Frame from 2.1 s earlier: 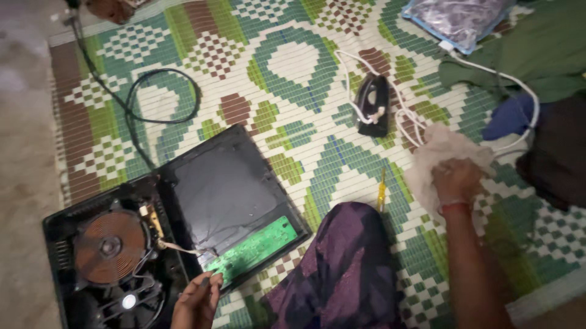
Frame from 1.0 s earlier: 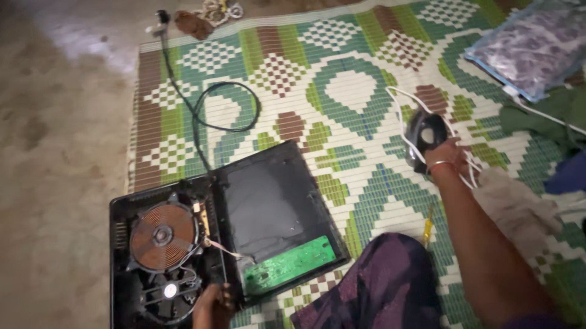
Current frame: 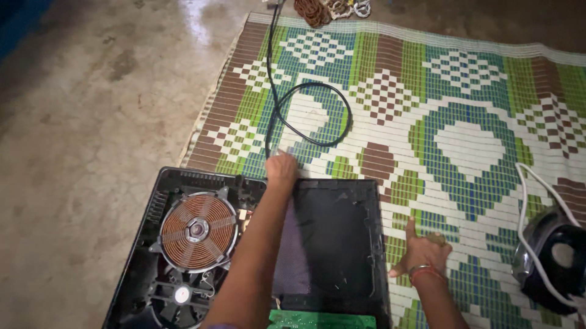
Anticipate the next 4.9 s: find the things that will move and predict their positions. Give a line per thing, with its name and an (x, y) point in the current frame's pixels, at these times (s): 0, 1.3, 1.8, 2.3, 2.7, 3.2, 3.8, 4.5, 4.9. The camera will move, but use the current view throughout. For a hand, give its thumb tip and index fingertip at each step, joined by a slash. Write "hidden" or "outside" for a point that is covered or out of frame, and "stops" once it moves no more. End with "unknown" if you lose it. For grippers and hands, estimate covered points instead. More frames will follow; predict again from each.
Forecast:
clear plastic strip: hidden (310, 170) (281, 252) (261, 307) (275, 268) (312, 224) (301, 234) stops
left hand: (290, 163)/(287, 160) (311, 178)/(310, 179) (263, 308)/(276, 304) outside (273, 273)/(273, 276) (291, 229)/(293, 228) outside/(209, 325) outside outside
right hand: (391, 276)/(412, 217) (390, 283)/(413, 220) (395, 271)/(427, 239) (445, 321)/(485, 298) (438, 325)/(469, 304) (440, 323)/(465, 308) outside/(451, 313) outside/(412, 327) outside

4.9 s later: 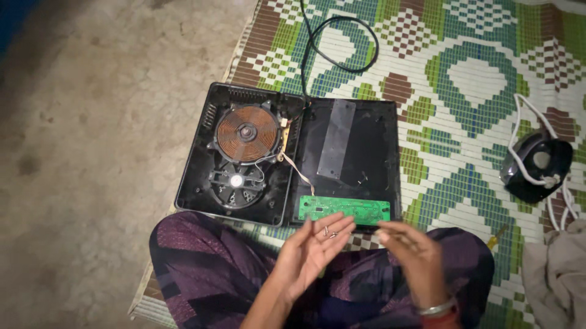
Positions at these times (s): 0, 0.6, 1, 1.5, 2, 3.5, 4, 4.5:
left hand: (308, 216)/(341, 215) (299, 218)/(342, 220) (319, 239)/(333, 221) (236, 220)/(244, 217) (229, 219)/(237, 219) (265, 234)/(278, 230) (256, 232)/(266, 223) (252, 222)/(271, 219)
right hand: (381, 237)/(380, 224) (337, 246)/(339, 237) (339, 235)/(343, 231) (415, 223)/(417, 213) (385, 203)/(388, 201) (304, 237)/(304, 230) (289, 229)/(285, 223) (327, 240)/(331, 231)

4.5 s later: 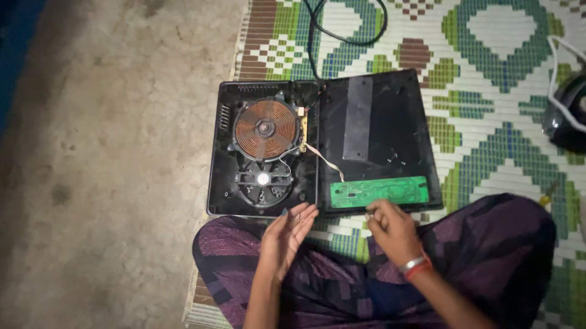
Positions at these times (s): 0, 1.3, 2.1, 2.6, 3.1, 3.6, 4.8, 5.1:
small metal screws: hidden (334, 231) hidden hidden hidden (398, 161) (358, 236) (362, 232)
left hand: (287, 212)/(305, 205) (321, 221)/(336, 212) (344, 225)/(353, 207) (339, 224)/(348, 214) (314, 220)/(318, 212) (316, 222)/(322, 220) (354, 229)/(357, 231) (354, 231)/(361, 232)
right hand: (365, 219)/(368, 209) (350, 227)/(348, 213) (358, 226)/(360, 221) (393, 212)/(396, 210) (424, 176)/(427, 171) (404, 161)/(405, 157) (366, 240)/(366, 231) (370, 236)/(368, 229)

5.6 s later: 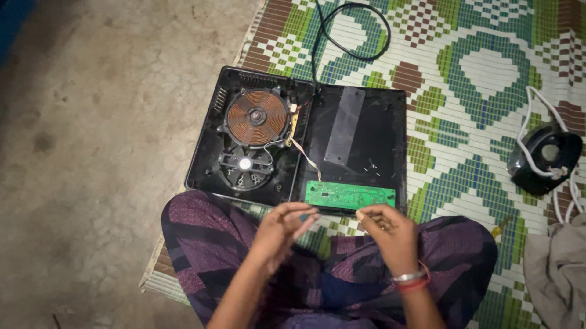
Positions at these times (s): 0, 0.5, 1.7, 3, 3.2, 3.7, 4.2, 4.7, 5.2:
left hand: (298, 221)/(305, 207) (264, 215)/(271, 200) (276, 215)/(282, 212) (292, 222)/(292, 214) (276, 220)/(275, 211) (277, 223)/(276, 215) (348, 193)/(348, 184) (362, 173)/(363, 169) (365, 168)/(370, 156)
right hand: (360, 217)/(360, 212) (360, 222)/(366, 220) (393, 185)/(395, 183) (377, 193)/(375, 190) (382, 170)/(383, 168) (414, 182)/(418, 176) (448, 211)/(455, 206) (439, 205)/(446, 202) (440, 203)/(446, 200)

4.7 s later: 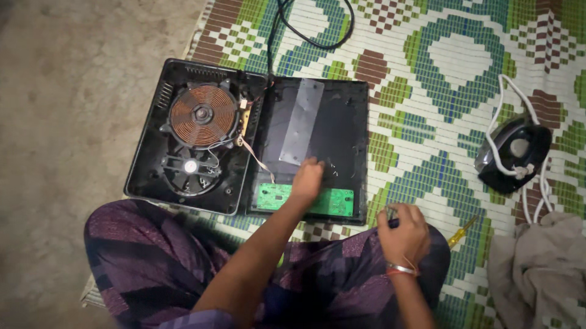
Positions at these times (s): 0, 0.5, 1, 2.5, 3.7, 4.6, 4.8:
left hand: (319, 173)/(321, 168) (321, 169)/(326, 155) (309, 169)/(313, 163) (263, 243)/(265, 214) (310, 222)/(304, 196) (309, 224)/(302, 197) (303, 229)/(296, 199)
right hand: (384, 211)/(391, 208) (385, 210)/(391, 207) (385, 209)/(390, 207) (320, 239)/(327, 217) (344, 162)/(345, 156) (320, 160)/(324, 156) (295, 157)/(306, 146)

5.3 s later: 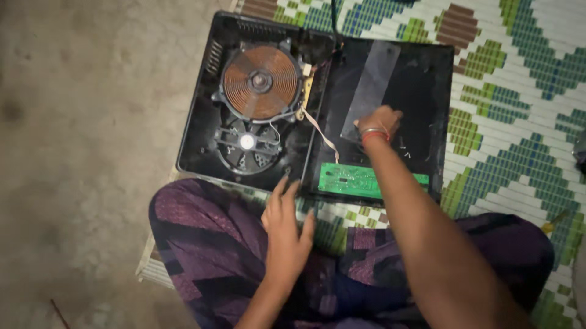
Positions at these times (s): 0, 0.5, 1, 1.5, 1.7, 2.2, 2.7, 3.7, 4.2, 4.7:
clear plastic strip: (371, 90) (368, 90) (367, 92) (365, 89) (367, 91) (344, 190) (380, 208) (385, 203) (383, 184) (378, 182)
left hand: (311, 214)/(296, 182) (284, 204)/(263, 174) (276, 202)/(259, 171) (277, 203)/(261, 170) (278, 203)/(261, 171) (269, 192)/(296, 182) (318, 212)/(325, 200) (321, 206)/(320, 186) (325, 188)/(325, 166) (320, 184)/(322, 163)
right hand: (359, 120)/(382, 110) (352, 121)/(381, 107) (374, 112)/(383, 111) (360, 116)/(386, 105) (354, 122)/(376, 118) (415, 197)/(389, 175) (455, 231)/(481, 196) (443, 224)/(456, 201) (434, 201)/(446, 180) (428, 196)/(435, 175)

